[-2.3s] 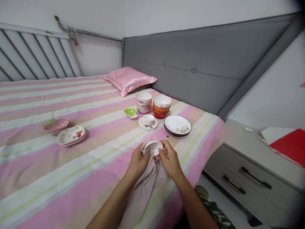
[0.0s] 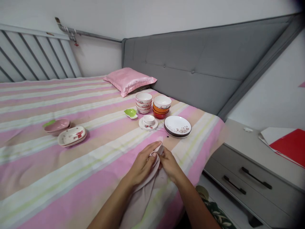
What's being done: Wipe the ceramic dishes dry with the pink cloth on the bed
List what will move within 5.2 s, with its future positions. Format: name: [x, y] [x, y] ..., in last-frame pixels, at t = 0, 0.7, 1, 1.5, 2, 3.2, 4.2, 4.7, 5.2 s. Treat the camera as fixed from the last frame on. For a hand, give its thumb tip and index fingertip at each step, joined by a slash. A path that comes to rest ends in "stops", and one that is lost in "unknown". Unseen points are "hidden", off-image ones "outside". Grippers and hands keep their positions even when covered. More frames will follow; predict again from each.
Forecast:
pink cloth: [143, 190] [141, 190] [141, 191] [141, 192] [144, 189] [126, 176] [119, 177] stops
small round white dish: [158, 153] [155, 156] [153, 155] [157, 159] [149, 152] [151, 117] [149, 120] stops
left hand: [157, 154]/[163, 143] [153, 149]/[161, 147] [149, 145]/[153, 148] [155, 150]/[159, 148] [147, 145]/[150, 146] [106, 142]/[106, 145] [82, 149]/[79, 146] [74, 143]/[74, 139] [77, 147]/[74, 144]
right hand: [155, 152]/[154, 151] [154, 157]/[154, 156] [155, 151]/[160, 152] [158, 149]/[159, 149] [155, 150]/[157, 151] [154, 115]/[155, 116] [121, 164]/[125, 152] [120, 177]/[121, 162] [120, 177]/[122, 164]

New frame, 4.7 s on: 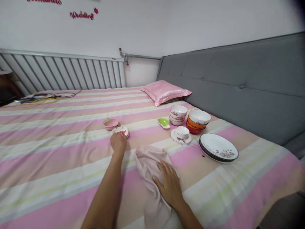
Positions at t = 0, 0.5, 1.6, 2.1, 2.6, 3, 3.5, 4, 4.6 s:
pink cloth: [152, 175] [152, 175] [165, 183] [176, 177] [190, 181] [173, 203] [180, 196] [181, 191] [175, 189]
square cream dish with red pattern: [122, 132] [121, 133] [164, 147] [174, 155] [183, 165] [177, 161] [192, 171] [188, 165] [174, 155]
left hand: [124, 136]/[123, 133] [125, 140]/[123, 137] [167, 158]/[169, 155] [175, 159]/[177, 164] [184, 161]/[185, 165] [185, 166]/[185, 161] [191, 168]/[193, 173] [182, 159]/[186, 158] [165, 150]/[171, 144]
right hand: [156, 177]/[158, 163] [157, 177]/[158, 165] [184, 161]/[185, 162] [201, 157]/[202, 157] [206, 157]/[202, 160] [181, 168]/[177, 153] [201, 159]/[190, 150] [207, 157]/[194, 152] [191, 160]/[185, 154]

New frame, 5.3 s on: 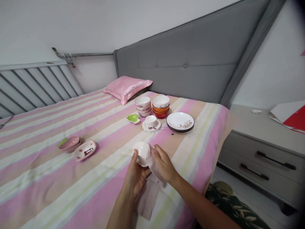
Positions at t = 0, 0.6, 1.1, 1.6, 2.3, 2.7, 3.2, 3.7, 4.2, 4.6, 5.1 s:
pink cloth: [152, 181] [149, 186] [147, 193] [148, 196] [150, 189] stops
square cream dish with red pattern: [142, 153] [145, 154] [144, 161] [147, 162] [147, 152] [145, 154] [148, 159] [147, 152] [145, 152] [146, 154] [147, 156]
left hand: [139, 149]/[147, 148] [147, 155]/[136, 143] [147, 167]/[138, 140] [152, 168]/[147, 143] [152, 162]/[135, 143] [146, 164]/[138, 141] [143, 165]/[147, 145] [155, 163]/[138, 144] [151, 163]/[136, 141] [149, 164]/[144, 143] [149, 166]/[145, 144]
right hand: [153, 150]/[152, 156] [156, 152]/[157, 159] [152, 158]/[151, 165] [152, 157]/[152, 164] [160, 147]/[157, 154] [157, 151]/[156, 159] [155, 152]/[156, 160] [159, 146]/[157, 154] [157, 148]/[156, 156] stops

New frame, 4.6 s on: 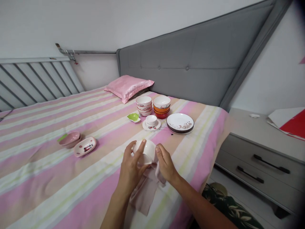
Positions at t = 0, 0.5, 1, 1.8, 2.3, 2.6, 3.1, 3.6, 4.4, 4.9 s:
pink cloth: [148, 184] [148, 184] [150, 180] [148, 178] [140, 168] [141, 170] [141, 168] [144, 167] [156, 150] [154, 143]
square cream dish with red pattern: [146, 152] [147, 153] [147, 157] [143, 157] [126, 149] [126, 149] [126, 150] [129, 150] [140, 155] [140, 154]
left hand: [148, 162]/[145, 141] [149, 163]/[146, 142] [148, 166]/[150, 145] [145, 165]/[140, 139] [134, 154]/[115, 137] [134, 154]/[114, 138] [135, 156]/[116, 138] [142, 160]/[121, 137] [145, 161]/[133, 138] [144, 160]/[133, 139]
right hand: [157, 148]/[157, 156] [159, 146]/[157, 155] [162, 142]/[153, 152] [156, 146]/[149, 154] [148, 158]/[150, 149] [147, 160]/[145, 159] [156, 145]/[154, 150] [151, 152]/[150, 152] [164, 140]/[167, 132] [151, 155]/[148, 149]

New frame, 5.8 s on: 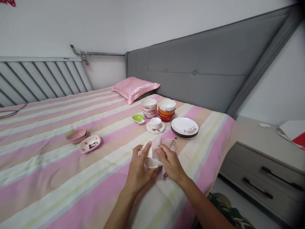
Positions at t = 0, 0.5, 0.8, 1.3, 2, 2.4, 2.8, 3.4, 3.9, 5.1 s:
pink cloth: [162, 146] [165, 150] [163, 151] [166, 150] [167, 147] [168, 147] [168, 147] [166, 160] [163, 156] [164, 162]
square cream dish with red pattern: [151, 158] [151, 155] [149, 153] [152, 156] [154, 155] [153, 156] [153, 156] [152, 154] [147, 152] [152, 155]
left hand: [154, 167]/[150, 142] [159, 166]/[143, 140] [156, 163]/[142, 144] [153, 167]/[149, 146] [159, 169]/[144, 141] [163, 161]/[154, 147] [162, 166]/[153, 146] [158, 161]/[147, 145] [152, 154]/[146, 149] [149, 164]/[143, 140]
right hand: [159, 149]/[156, 152] [161, 148]/[161, 156] [161, 148]/[160, 157] [161, 151]/[160, 159] [165, 149]/[161, 154] [164, 150]/[159, 153] [165, 152]/[163, 158] [167, 148]/[161, 154] [160, 151]/[157, 158] [162, 146]/[158, 152]

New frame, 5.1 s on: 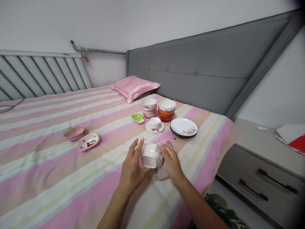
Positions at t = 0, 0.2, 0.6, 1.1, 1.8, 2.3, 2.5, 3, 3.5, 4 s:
left hand: [148, 164]/[143, 139] [156, 163]/[142, 143] [154, 162]/[139, 141] [144, 168]/[148, 144] [154, 164]/[141, 143] [148, 163]/[144, 141] [147, 164]/[148, 143] [139, 164]/[150, 147] [140, 163]/[148, 145] [157, 165]/[140, 141]
right hand: [162, 146]/[157, 152] [167, 144]/[163, 147] [162, 147]/[158, 155] [159, 151]/[153, 150] [165, 145]/[161, 146] [161, 148]/[157, 153] [161, 149]/[156, 155] [159, 151]/[156, 157] [159, 150]/[158, 158] [165, 146]/[159, 147]

